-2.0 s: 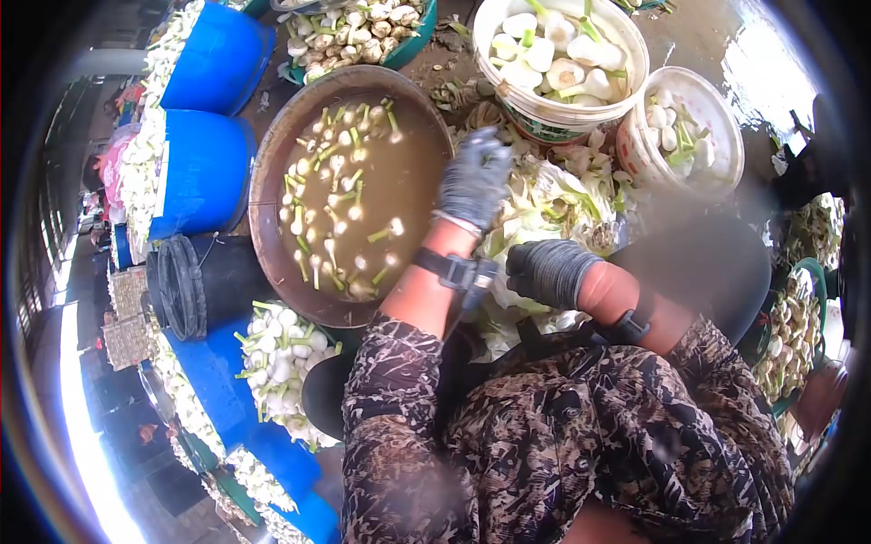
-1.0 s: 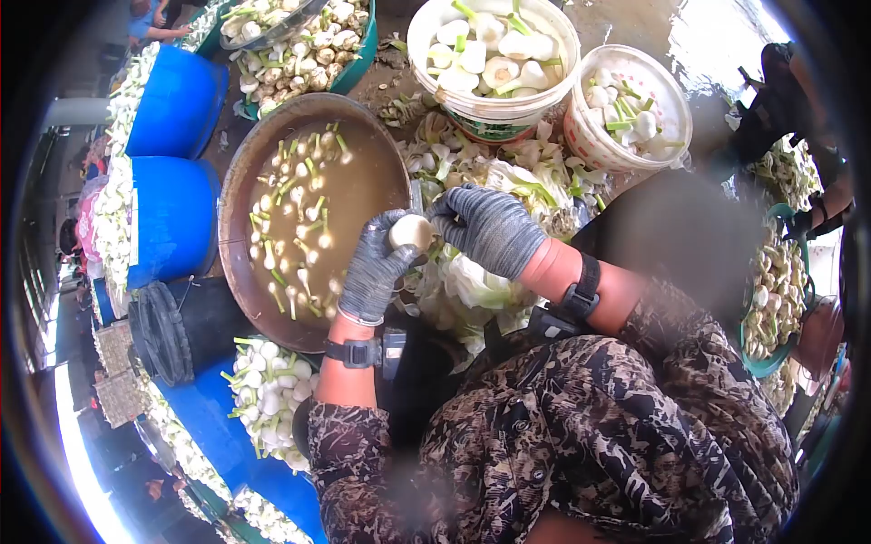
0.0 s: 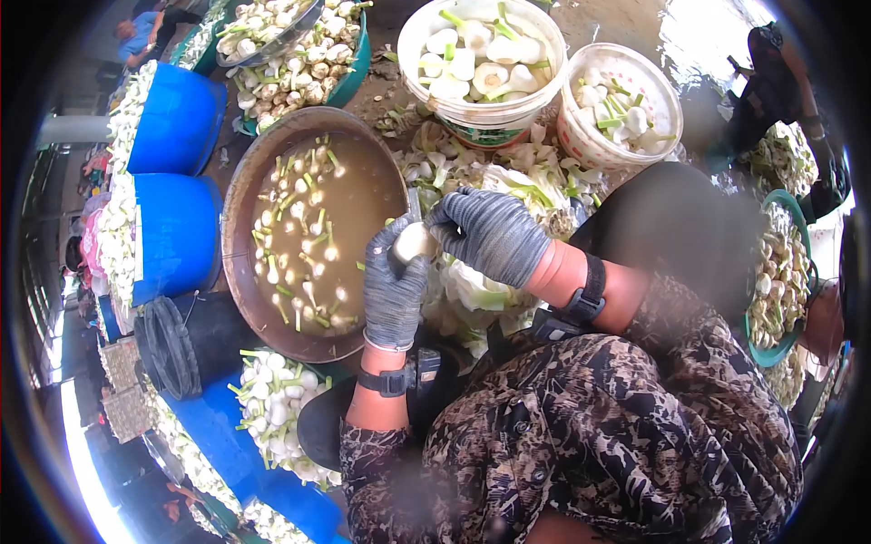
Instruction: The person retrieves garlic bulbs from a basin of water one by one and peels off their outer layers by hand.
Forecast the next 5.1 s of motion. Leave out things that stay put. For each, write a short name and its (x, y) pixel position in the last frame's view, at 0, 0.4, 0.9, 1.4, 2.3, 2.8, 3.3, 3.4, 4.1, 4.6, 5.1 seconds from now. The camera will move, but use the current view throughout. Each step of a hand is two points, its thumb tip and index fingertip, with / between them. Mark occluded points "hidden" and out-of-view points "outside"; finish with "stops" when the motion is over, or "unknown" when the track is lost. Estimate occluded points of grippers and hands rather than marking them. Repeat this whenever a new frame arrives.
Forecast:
white garlic bulb with green stem: (414, 242) (419, 241) (410, 258) (422, 256) (428, 234) (444, 174) hidden hidden hidden hidden hidden
white garlic bulb with green stem: hidden hidden hidden hidden hidden hidden hidden hidden (383, 255) (388, 244) (427, 239)
left hand: (423, 255)/(405, 224) (425, 257)/(405, 223) (407, 261)/(406, 232) (439, 270)/(419, 237) (439, 240)/(429, 208) (444, 156)/(456, 158) (319, 193)/(323, 192) (307, 228)/(310, 229) (389, 263)/(382, 251) (411, 262)/(394, 229) (432, 253)/(415, 215)
right hand: (442, 230)/(445, 221) (448, 207)/(457, 208) (440, 242)/(432, 229) (440, 241)/(441, 233) (462, 197)/(465, 206) (483, 290)/(474, 282) (484, 220)/(492, 199) (470, 211)/(478, 185) (453, 250)/(457, 235) (432, 226)/(433, 215) (445, 217)/(454, 214)

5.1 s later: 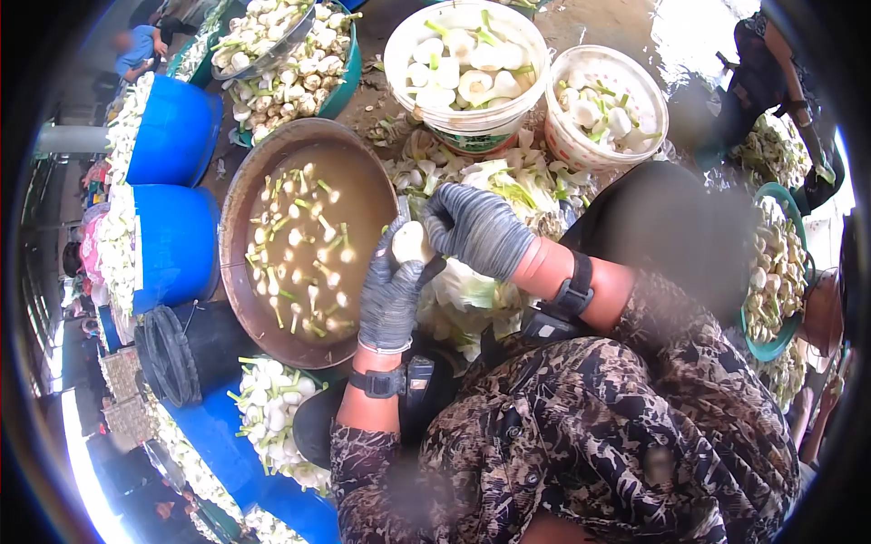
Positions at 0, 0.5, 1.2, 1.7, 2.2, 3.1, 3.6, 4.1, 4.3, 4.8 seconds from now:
white garlic bulb with green stem: (411, 243) (402, 239) (386, 241) (394, 248) (395, 249) (422, 258) (410, 242) (504, 105) hidden hidden
left hand: (415, 256)/(400, 221) (409, 247)/(399, 221) (380, 259)/(382, 230) (396, 255)/(386, 232) (375, 254)/(391, 225) (436, 274)/(416, 229) (404, 232)/(422, 228) (494, 105)/(494, 95) (474, 129)/(466, 109) (363, 260)/(358, 252)
right hand: (428, 222)/(437, 218) (420, 235)/(422, 218) (459, 166)/(458, 168) (416, 236)/(422, 227) (458, 166)/(461, 151) (433, 231)/(435, 224) (441, 265)/(443, 261) (464, 274)/(458, 268) (454, 269)/(455, 262) (445, 272)/(455, 262)

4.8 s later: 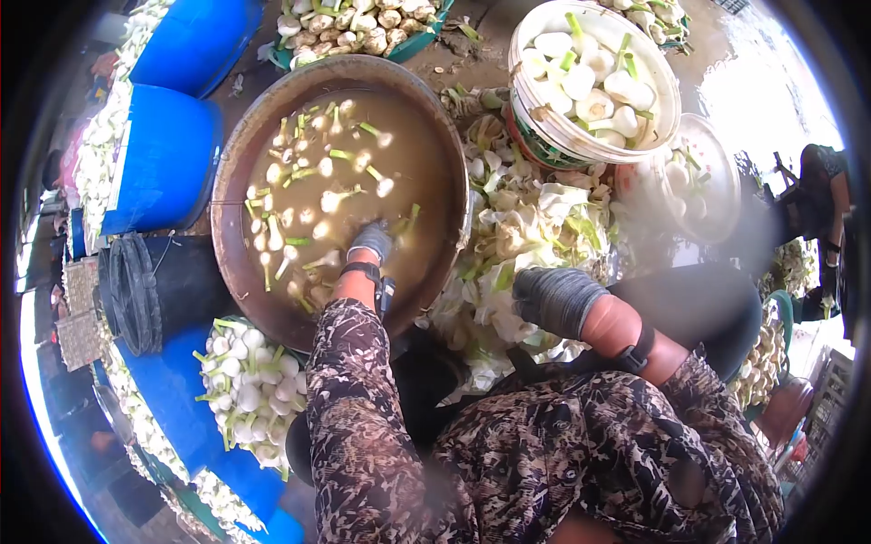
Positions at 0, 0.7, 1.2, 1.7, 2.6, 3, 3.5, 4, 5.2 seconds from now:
white garlic bulb with green stem: hidden (503, 282) (510, 288) (517, 281) (512, 307) (509, 322) (509, 300) (512, 283) hidden
left hand: (384, 237)/(379, 225) (519, 310)/(505, 261) (500, 294)/(493, 260) (516, 291)/(506, 255) (507, 323)/(518, 274) (525, 337)/(514, 277) (522, 332)/(515, 273) (528, 309)/(514, 267) (413, 183)/(415, 168)
right hand: (519, 307)/(528, 297) (517, 299)/(514, 260) (546, 284)/(555, 278) (550, 274)/(556, 266) (593, 218)/(600, 202) (538, 325)/(532, 304) (536, 292)/(537, 282) (534, 300)/(532, 281) (526, 314)/(536, 303)

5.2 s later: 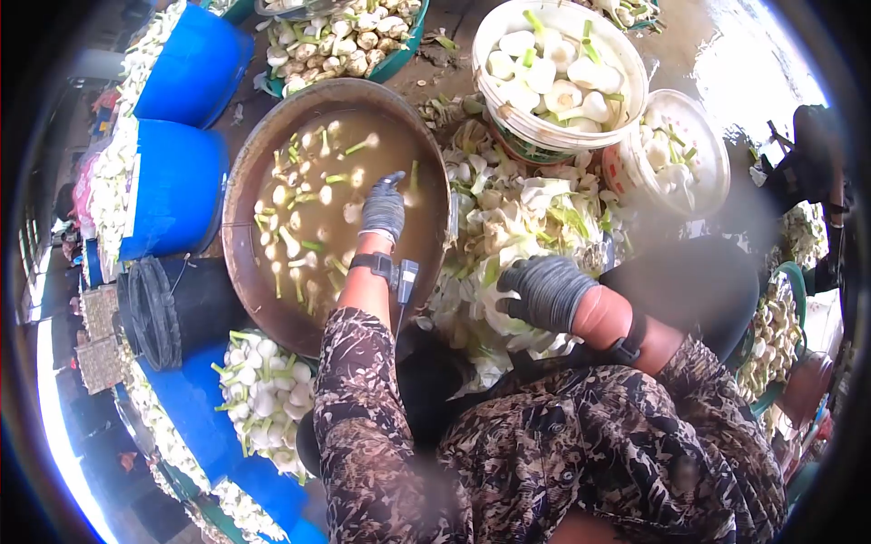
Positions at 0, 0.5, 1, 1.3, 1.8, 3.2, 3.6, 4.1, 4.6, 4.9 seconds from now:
white garlic bulb with green stem: hidden (419, 214) (483, 254) (472, 281) (484, 299) (487, 315) (493, 320) (500, 312) (425, 277) (469, 292)
left hand: (401, 192)/(402, 178) (416, 224)/(415, 205) (482, 269)/(473, 230) (468, 291)/(459, 253) (493, 304)/(477, 271) (515, 337)/(493, 274) (503, 333)/(494, 270) (518, 333)/(529, 279) (386, 265)/(435, 267) (427, 267)/(486, 260)
right hand: (505, 302)/(516, 292) (499, 286)/(505, 272) (517, 256)/(520, 248) (513, 293)/(521, 281) (522, 302)/(528, 290) (505, 302)/(511, 290) (502, 300)/(508, 287) (525, 253)/(527, 249) (512, 316)/(518, 291) (492, 313)/(494, 282)

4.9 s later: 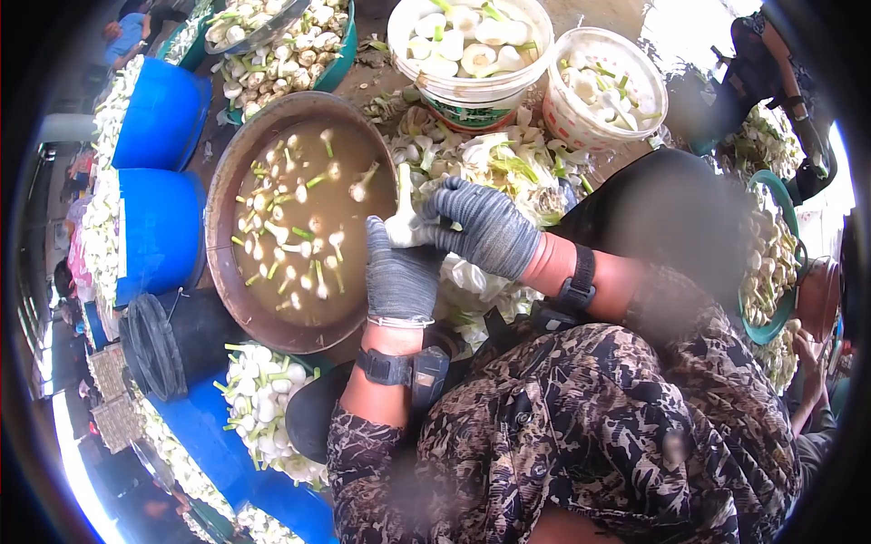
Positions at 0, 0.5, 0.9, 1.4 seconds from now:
white garlic bulb with green stem: (406, 226) (429, 218) (441, 220) (449, 228)
left hand: (367, 216)/(419, 198) (384, 200)/(444, 195) (404, 195)/(451, 197) (414, 199)/(468, 214)
right hand: (426, 236)/(421, 207) (492, 135)/(488, 146) (474, 214)/(457, 197) (466, 221)/(465, 207)

